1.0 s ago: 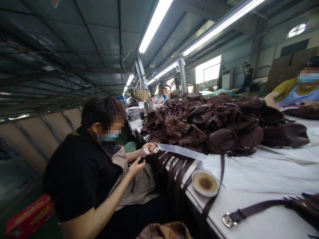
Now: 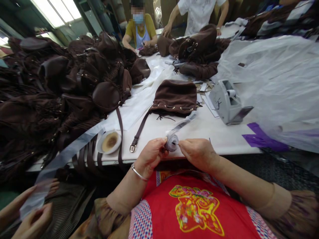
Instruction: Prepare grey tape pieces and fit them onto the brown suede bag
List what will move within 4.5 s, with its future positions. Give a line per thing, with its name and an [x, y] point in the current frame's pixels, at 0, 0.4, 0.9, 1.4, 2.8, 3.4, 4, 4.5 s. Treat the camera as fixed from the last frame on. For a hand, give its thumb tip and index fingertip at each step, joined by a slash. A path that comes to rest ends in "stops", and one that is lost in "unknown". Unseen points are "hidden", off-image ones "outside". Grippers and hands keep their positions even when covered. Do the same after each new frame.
coiled strap wrapped in grey tape: [172, 142] [174, 138] [170, 138] [172, 143] [166, 135] [166, 140] [163, 138] [169, 138]
flat cardboard strip: hidden [185, 160] [177, 164] [178, 168] hidden [177, 151] [170, 143] hidden
left hand: [169, 138]/[169, 143] [174, 144]/[172, 150] [174, 148]/[173, 146] [179, 154]/[174, 144] [172, 145]/[171, 139] [174, 149]/[173, 146] [163, 140]/[163, 144] [169, 147]/[170, 141]
right hand: [183, 148]/[184, 153] [176, 144]/[175, 147] [175, 145]/[174, 143] [179, 140]/[174, 140] [169, 141]/[170, 144] [168, 138]/[168, 142] [183, 147]/[174, 147] [171, 148]/[168, 149]

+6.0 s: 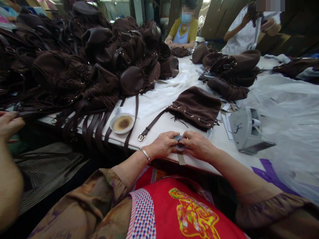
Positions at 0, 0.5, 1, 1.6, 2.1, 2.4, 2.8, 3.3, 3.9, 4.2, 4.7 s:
coiled strap wrapped in grey tape: [179, 141] [179, 140] [177, 140] [182, 142] [180, 140] [179, 139] [181, 138] [192, 152] [189, 156] [190, 158] [189, 161]
flat cardboard strip: [181, 158] [180, 157] [181, 158] [182, 158] [183, 145] [185, 146] [187, 148] [192, 152] [189, 156] [189, 159] [191, 162]
left hand: [179, 151]/[181, 145] [178, 154]/[179, 147] [177, 149]/[176, 146] [180, 150]/[181, 146] [178, 148]/[180, 144] [177, 149]/[182, 143] [180, 145]/[184, 142] [199, 161]/[197, 161] [195, 165]/[192, 168] [199, 169]/[197, 168] [196, 175]/[189, 175]
right hand: [181, 151]/[180, 146] [182, 149]/[180, 150] [179, 148]/[179, 148] [189, 164]/[184, 160] [185, 149]/[182, 148] [181, 144]/[180, 145] [181, 143]/[180, 146] [196, 150]/[191, 147] [194, 162]/[194, 166] [193, 160]/[192, 161] [192, 166]/[197, 173]

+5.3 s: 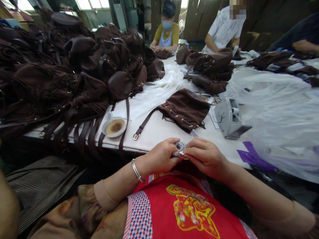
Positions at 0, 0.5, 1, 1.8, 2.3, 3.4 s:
coiled strap wrapped in grey tape: [179, 148] [177, 134] [177, 134] [176, 134] [179, 138] [179, 138]
left hand: [181, 157]/[180, 157] [173, 143]/[178, 136] [176, 146]/[178, 141] [175, 143]/[177, 138] [181, 150]/[181, 139] [181, 150]/[180, 145]
right hand: [187, 156]/[185, 158] [188, 151]/[188, 160] [181, 147]/[179, 142] [182, 138]/[177, 139] [183, 137]/[181, 138] [180, 147]/[179, 144]

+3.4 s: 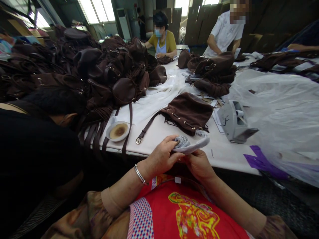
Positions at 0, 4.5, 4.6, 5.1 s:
coiled strap wrapped in grey tape: [181, 143] [167, 139] stops
flat cardboard strip: hidden hidden [213, 129] [224, 124]
left hand: [183, 155]/[182, 150] [165, 146]/[167, 142] stops

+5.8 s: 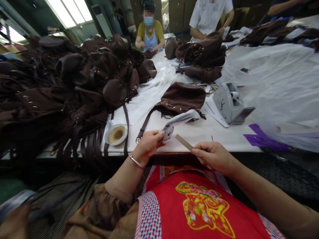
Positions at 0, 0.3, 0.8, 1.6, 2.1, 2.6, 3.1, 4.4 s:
coiled strap wrapped in grey tape: [168, 131] [173, 135] [178, 136] [180, 136] [180, 135] [169, 133] [169, 134] [168, 136]
flat cardboard strip: [185, 143] [183, 145] [186, 148] [184, 146] [184, 146] [182, 143] [172, 138] [169, 139]
left hand: [166, 133]/[167, 135] [170, 134]/[171, 136] [177, 138]/[177, 142] [183, 147]/[186, 142] [182, 145]/[185, 137] [171, 140]/[172, 139] [171, 143]/[173, 140] [170, 143]/[172, 142]
right hand: [191, 151]/[196, 158] [188, 152]/[192, 158] [187, 154]/[189, 158] [183, 141]/[184, 137] [184, 140]/[182, 140] [179, 147]/[177, 141] [174, 137]/[172, 141] [168, 146]/[173, 144]

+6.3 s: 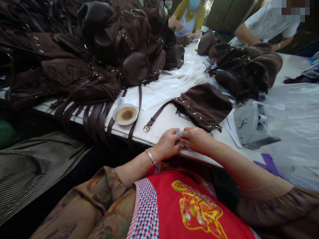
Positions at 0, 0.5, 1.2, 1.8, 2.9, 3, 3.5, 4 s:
right hand: [181, 140]/[182, 141] [183, 143]/[181, 143] [186, 154]/[182, 143] [284, 127]/[275, 133] [224, 152]/[220, 155] [201, 150]/[198, 157] [183, 140]/[186, 146] [179, 136]/[184, 143]

